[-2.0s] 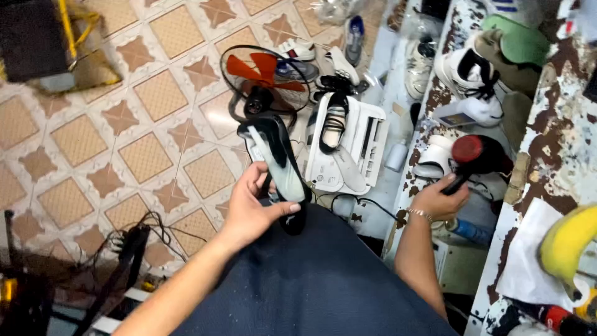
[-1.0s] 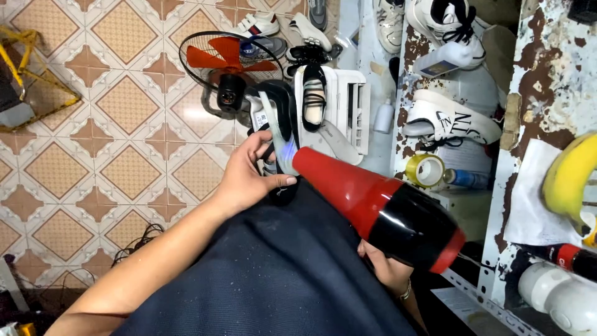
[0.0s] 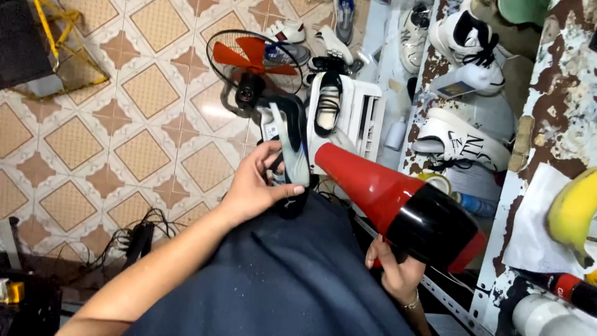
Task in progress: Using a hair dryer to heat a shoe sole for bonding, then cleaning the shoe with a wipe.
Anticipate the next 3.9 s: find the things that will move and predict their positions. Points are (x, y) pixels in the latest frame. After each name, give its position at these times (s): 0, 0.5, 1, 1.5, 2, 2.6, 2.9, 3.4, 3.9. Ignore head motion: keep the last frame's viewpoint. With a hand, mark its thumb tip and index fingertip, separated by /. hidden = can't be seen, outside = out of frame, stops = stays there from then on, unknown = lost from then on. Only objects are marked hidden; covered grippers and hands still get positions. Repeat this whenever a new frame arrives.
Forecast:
black shoe with pale side stripe: (290, 151) (289, 152) (293, 150) (264, 123) (300, 142) (336, 161) (334, 163) (326, 161) (332, 164)
red and black hair dryer: (399, 207) (397, 208) (399, 207) (351, 196) (382, 237) (395, 261) (408, 251) (417, 243) (426, 245)
left hand: (302, 190)/(291, 148) (301, 191)/(291, 149) (301, 190)/(294, 153) (291, 170)/(288, 169) unknown
right hand: (382, 241)/(382, 234) (380, 241)/(378, 237) (382, 240)/(380, 238) (350, 249)/(375, 224) (358, 285)/(369, 283) (373, 287)/(368, 291) (377, 274)/(376, 277) (387, 271)/(380, 272) (396, 270)/(391, 270)

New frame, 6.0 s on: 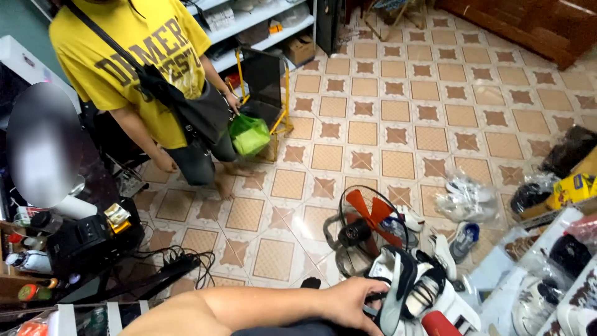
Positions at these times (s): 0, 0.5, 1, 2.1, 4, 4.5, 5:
black shoe with pale side stripe: (396, 291) (390, 292) (398, 307) (388, 312) (395, 328) (401, 330) (394, 318)
left hand: outside/(387, 303) outside/(380, 307) outside/(380, 319) (376, 322)/(387, 323) outside/(392, 327) (381, 325)/(395, 322) (378, 316)/(389, 317)

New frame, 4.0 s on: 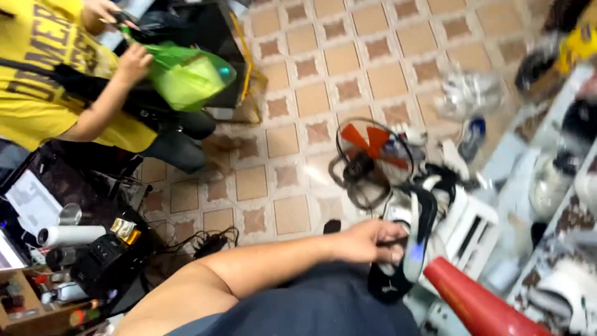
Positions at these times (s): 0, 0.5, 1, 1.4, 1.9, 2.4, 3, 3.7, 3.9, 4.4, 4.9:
left hand: (397, 255)/(407, 242) (396, 243)/(410, 235) (391, 238)/(403, 235) (393, 237)/(404, 239) (395, 236)/(405, 239) (391, 233)/(401, 238) (388, 231)/(398, 236) (386, 215)/(399, 234) (384, 210)/(399, 232) (385, 203)/(412, 237) (383, 199)/(412, 233)

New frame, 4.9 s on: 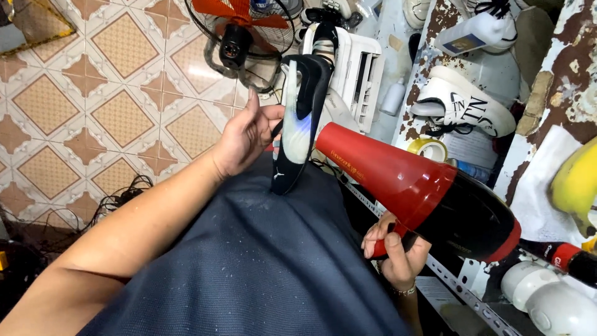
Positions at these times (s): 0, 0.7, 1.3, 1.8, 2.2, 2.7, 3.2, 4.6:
red and black hair dryer: (427, 193) (438, 189) (426, 184) (429, 183) (428, 185) (430, 184) (428, 185) (438, 185)
left hand: (252, 90)/(300, 115) (276, 106)/(295, 118) (280, 111)/(292, 115) (288, 119)/(303, 122) (288, 119)/(304, 122) (260, 93)/(299, 120) (250, 88)/(305, 123) (255, 93)/(303, 121)
right hand: (389, 230)/(383, 226) (399, 227)/(390, 227) (389, 222)/(382, 220) (392, 222)/(394, 206) (392, 223)/(389, 211) (391, 224)/(390, 213) (391, 223)/(388, 213) (397, 225)/(388, 226)

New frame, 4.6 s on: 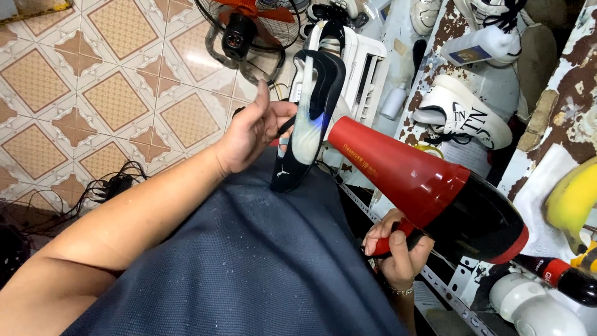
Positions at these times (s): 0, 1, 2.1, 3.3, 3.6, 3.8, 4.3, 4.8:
red and black hair dryer: (437, 191) (438, 192) (444, 193) (440, 194) (437, 198) (433, 199) (423, 194) (430, 188)
left hand: (262, 86)/(308, 118) (301, 134)/(316, 119) (289, 106)/(309, 116) (296, 125)/(312, 120) (296, 122)/(310, 120) (289, 112)/(305, 114) (278, 93)/(301, 110) (284, 100)/(304, 116)
right hand: (395, 228)/(384, 229) (399, 228)/(391, 224) (405, 232)/(400, 220) (402, 230)/(396, 223) (400, 235)/(396, 227) (398, 235)/(397, 227) (392, 232)/(388, 226) (392, 226)/(387, 223)

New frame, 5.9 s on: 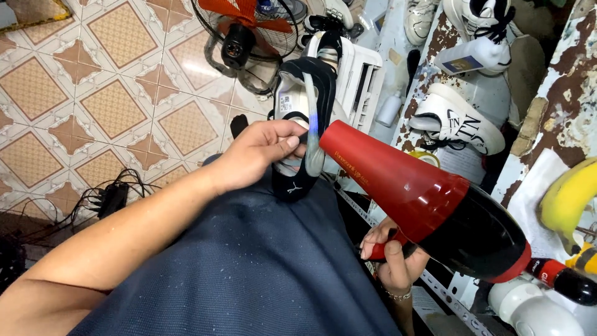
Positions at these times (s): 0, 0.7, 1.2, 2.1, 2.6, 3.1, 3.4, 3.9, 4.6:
left hand: (297, 141)/(315, 138) (305, 141)/(315, 150) (304, 139)/(313, 148) (295, 134)/(307, 141) (296, 134)/(303, 143) (293, 132)/(300, 141) (289, 124)/(305, 129) (291, 120)/(304, 130) (285, 112)/(302, 124)
right hand: (390, 238)/(382, 233) (395, 242)/(385, 234) (395, 246)/(387, 235) (395, 243)/(394, 230) (393, 244)/(391, 233) (395, 243)/(394, 230) (400, 246)/(390, 239) (396, 241)/(390, 236) (394, 240)/(389, 234)

